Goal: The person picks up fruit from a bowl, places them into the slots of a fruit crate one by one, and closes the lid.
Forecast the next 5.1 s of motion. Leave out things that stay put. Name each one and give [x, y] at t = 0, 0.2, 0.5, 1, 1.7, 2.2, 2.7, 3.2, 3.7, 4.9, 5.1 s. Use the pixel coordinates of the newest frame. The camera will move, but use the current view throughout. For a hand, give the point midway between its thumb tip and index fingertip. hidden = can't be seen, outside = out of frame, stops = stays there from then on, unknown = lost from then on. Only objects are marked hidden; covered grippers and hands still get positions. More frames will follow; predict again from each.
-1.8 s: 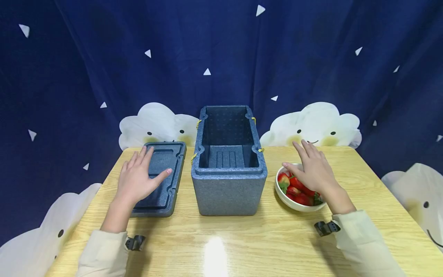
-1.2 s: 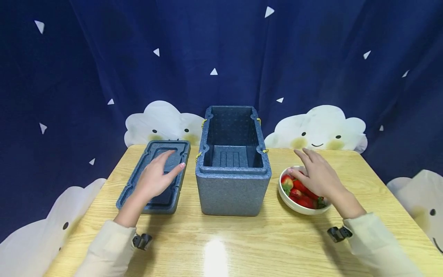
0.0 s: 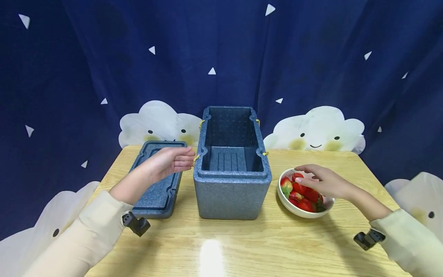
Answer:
small red strawberry: [311, 195] [311, 195] [311, 195] [311, 195] [311, 195] [312, 197] [312, 196] [312, 185] [309, 176] [295, 153] [291, 146]
right hand: [298, 175] [300, 176] [306, 179] [309, 188] [312, 197] [314, 199] [314, 199] [314, 186] [311, 179] [299, 154] [294, 146]

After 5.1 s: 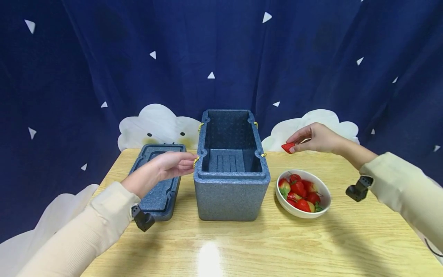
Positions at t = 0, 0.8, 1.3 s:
small red strawberry: [288, 147] [279, 135] [271, 125]
right hand: [291, 147] [282, 134] [275, 125]

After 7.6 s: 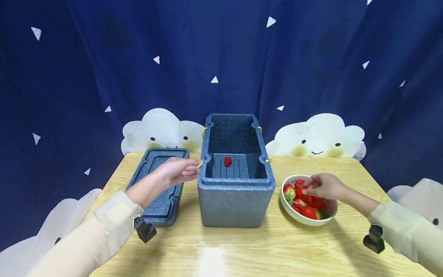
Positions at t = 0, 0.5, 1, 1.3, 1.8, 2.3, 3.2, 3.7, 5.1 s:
round strawberry with green leaves: [304, 195] [305, 196] [306, 195] [304, 188] [298, 181] [293, 174] [287, 159] [284, 149] [274, 133]
right hand: [306, 192] [304, 193] [306, 192] [304, 187] [299, 181] [294, 173] [287, 158] [285, 147] [275, 132]

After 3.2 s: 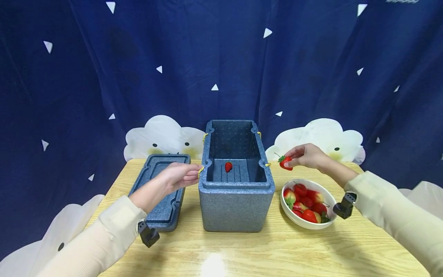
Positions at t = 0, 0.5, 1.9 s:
round strawberry with green leaves: [286, 162] [283, 153] [272, 137]
right hand: [286, 161] [284, 151] [274, 136]

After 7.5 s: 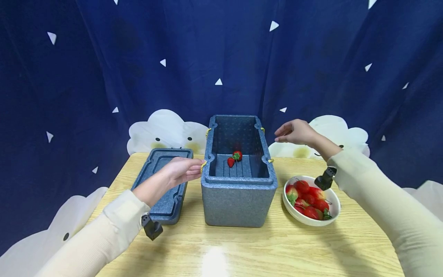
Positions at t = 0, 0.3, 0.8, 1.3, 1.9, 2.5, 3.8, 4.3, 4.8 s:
large strawberry with long stem: [311, 213] [311, 213] [311, 213] [311, 213] [311, 213] [313, 212] [311, 197] [309, 187] [305, 177]
right hand: [277, 138] [289, 154] [298, 176] [304, 197] [307, 208] [310, 210] [310, 195] [309, 184] [305, 173]

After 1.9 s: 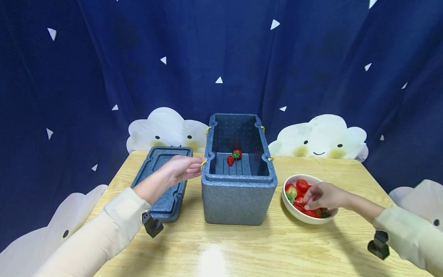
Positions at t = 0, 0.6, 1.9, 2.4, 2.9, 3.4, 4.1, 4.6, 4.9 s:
large strawberry with long stem: [311, 212] [312, 210] [310, 196] [308, 185] [304, 175] [301, 165] [293, 150] [285, 143] [280, 139]
right hand: [306, 206] [309, 208] [309, 194] [308, 183] [305, 172] [302, 162] [295, 147] [287, 139] [283, 135]

